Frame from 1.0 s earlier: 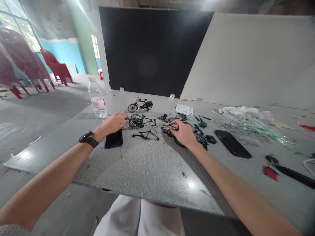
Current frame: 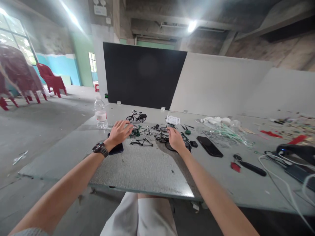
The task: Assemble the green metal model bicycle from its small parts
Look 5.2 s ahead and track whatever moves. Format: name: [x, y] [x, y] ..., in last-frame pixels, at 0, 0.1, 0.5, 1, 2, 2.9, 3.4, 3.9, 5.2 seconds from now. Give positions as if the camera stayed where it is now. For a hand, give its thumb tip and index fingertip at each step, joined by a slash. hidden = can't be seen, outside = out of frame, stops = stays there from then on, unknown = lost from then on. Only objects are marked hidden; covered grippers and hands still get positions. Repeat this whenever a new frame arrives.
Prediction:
bare dark model bicycle frame: [142, 142] [142, 142] [142, 142] [142, 142] hidden hidden hidden [147, 137] [151, 134]
left hand: [132, 129]/[133, 127] [138, 135]/[139, 133] [146, 148]/[146, 145] [146, 148]/[147, 146] [156, 142]/[159, 133] [155, 144]/[157, 144] [157, 145]/[155, 141] [153, 138]/[152, 137] [152, 137]/[153, 135]
right hand: [170, 132]/[166, 129] [171, 131]/[168, 129] [189, 136]/[185, 135] [188, 139]/[185, 137] [161, 138]/[160, 137] [171, 126]/[173, 126] [170, 121]/[169, 120] [158, 128]/[159, 127] [157, 131]/[158, 132]

